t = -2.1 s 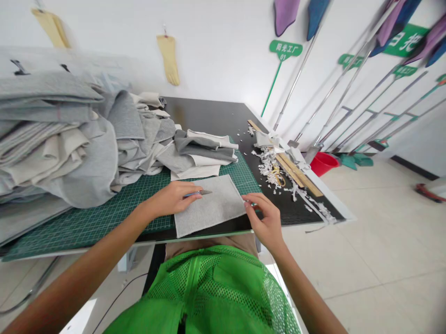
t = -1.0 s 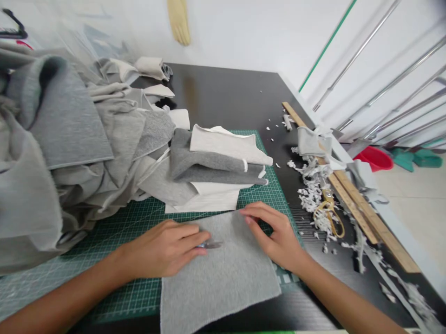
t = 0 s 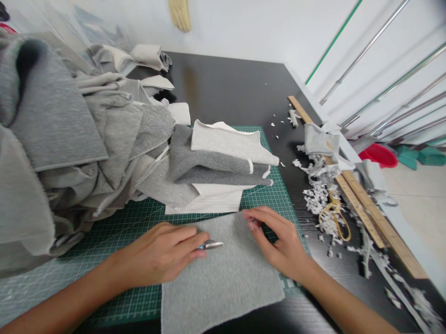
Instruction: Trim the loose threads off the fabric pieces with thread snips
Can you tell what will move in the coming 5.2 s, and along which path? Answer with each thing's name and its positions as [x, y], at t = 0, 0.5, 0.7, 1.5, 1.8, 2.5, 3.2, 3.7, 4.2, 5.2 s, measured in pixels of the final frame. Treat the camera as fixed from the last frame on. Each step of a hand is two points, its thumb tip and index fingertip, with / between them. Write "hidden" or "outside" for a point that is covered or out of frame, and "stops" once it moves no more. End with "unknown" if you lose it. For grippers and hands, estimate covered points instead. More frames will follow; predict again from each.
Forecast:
blue-handled thread snips: [206, 245] [205, 247] [204, 247] [206, 253] [205, 249] [205, 255] [206, 256] [206, 258] [206, 258] [208, 261]
left hand: [202, 254]/[208, 241] [200, 254]/[208, 242] [199, 255]/[209, 238] [202, 262]/[210, 250] [201, 256]/[209, 245] [202, 265]/[211, 246] [200, 262]/[208, 251] [202, 266]/[212, 250] [203, 266]/[211, 251] [202, 266]/[210, 258]

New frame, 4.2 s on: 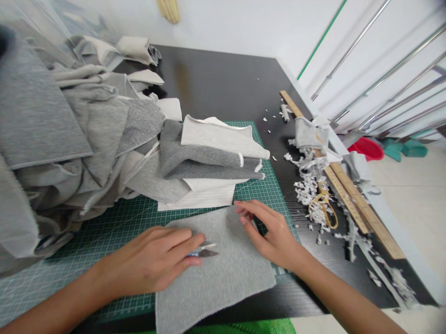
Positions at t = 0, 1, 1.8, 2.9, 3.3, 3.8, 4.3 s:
blue-handled thread snips: [199, 250] [200, 254] [204, 258] [201, 254] [200, 252] [202, 246] [203, 258]
left hand: [196, 258]/[204, 244] [194, 258]/[203, 251] [200, 263]/[208, 254] [198, 262]/[209, 244] [196, 261]/[208, 244] [197, 256]/[206, 246] [196, 261]/[207, 251]

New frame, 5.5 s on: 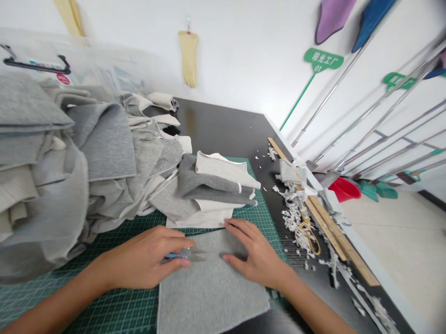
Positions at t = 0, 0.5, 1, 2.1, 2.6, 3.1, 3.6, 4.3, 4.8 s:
blue-handled thread snips: [184, 255] [172, 239] [178, 237] [174, 245] [174, 245] [176, 237] [170, 231] [167, 235] [202, 274]
light gray fabric piece: [210, 282] [213, 270] hidden [214, 133] stops
pale beige-gray folded fabric piece: [224, 170] [224, 170] [224, 170] [219, 169] [229, 166] [312, 189] [225, 295] [222, 275] [227, 278]
left hand: [185, 262]/[196, 253] [171, 243]/[179, 228] [175, 244]/[183, 229] [174, 253]/[186, 242] [175, 252]/[187, 242] [177, 243]/[186, 233] [175, 234]/[182, 225] [173, 237]/[180, 226] [196, 283]/[205, 271]
right hand: [226, 257]/[223, 225] [242, 276]/[244, 272] unknown

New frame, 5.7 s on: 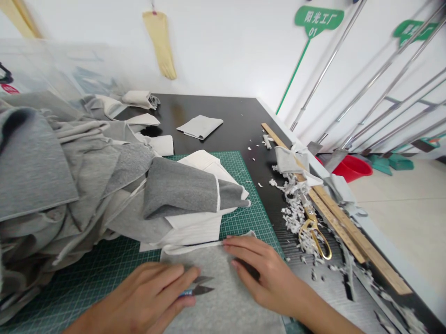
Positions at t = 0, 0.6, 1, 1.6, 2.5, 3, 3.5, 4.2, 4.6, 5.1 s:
left hand: [187, 295]/[200, 278] [186, 301]/[200, 280] [185, 299]/[198, 284] [185, 299]/[199, 278] [185, 299]/[200, 278] [184, 302]/[199, 275] [186, 299]/[199, 268] [186, 298]/[200, 272] [184, 295]/[199, 278] [187, 296]/[200, 273]

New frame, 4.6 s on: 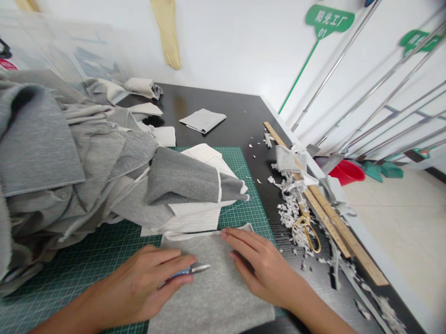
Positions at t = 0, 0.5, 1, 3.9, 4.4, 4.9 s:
blue-handled thread snips: [190, 270] [191, 270] [191, 271] hidden [131, 259] [135, 264]
pale beige-gray folded fabric piece: [215, 280] [215, 280] [215, 280] [215, 280] [196, 289] [280, 97]
right hand: [236, 255]/[221, 238] [236, 256]/[222, 238] [236, 256]/[221, 237] [247, 246]/[238, 225] [219, 282]/[208, 258] [299, 77]/[300, 80]

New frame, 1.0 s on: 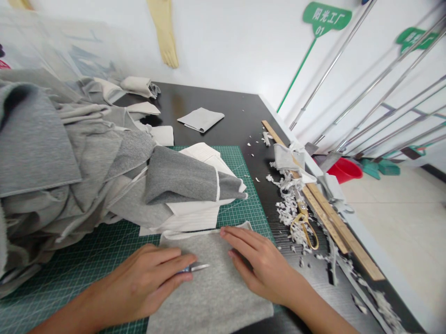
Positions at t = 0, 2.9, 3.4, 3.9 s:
blue-handled thread snips: [190, 269] hidden [129, 259] [134, 264]
pale beige-gray folded fabric piece: [214, 278] [214, 278] [195, 287] [276, 94]
right hand: [235, 254]/[220, 235] [246, 244]/[236, 223] [218, 280]/[207, 256] [295, 74]/[297, 78]

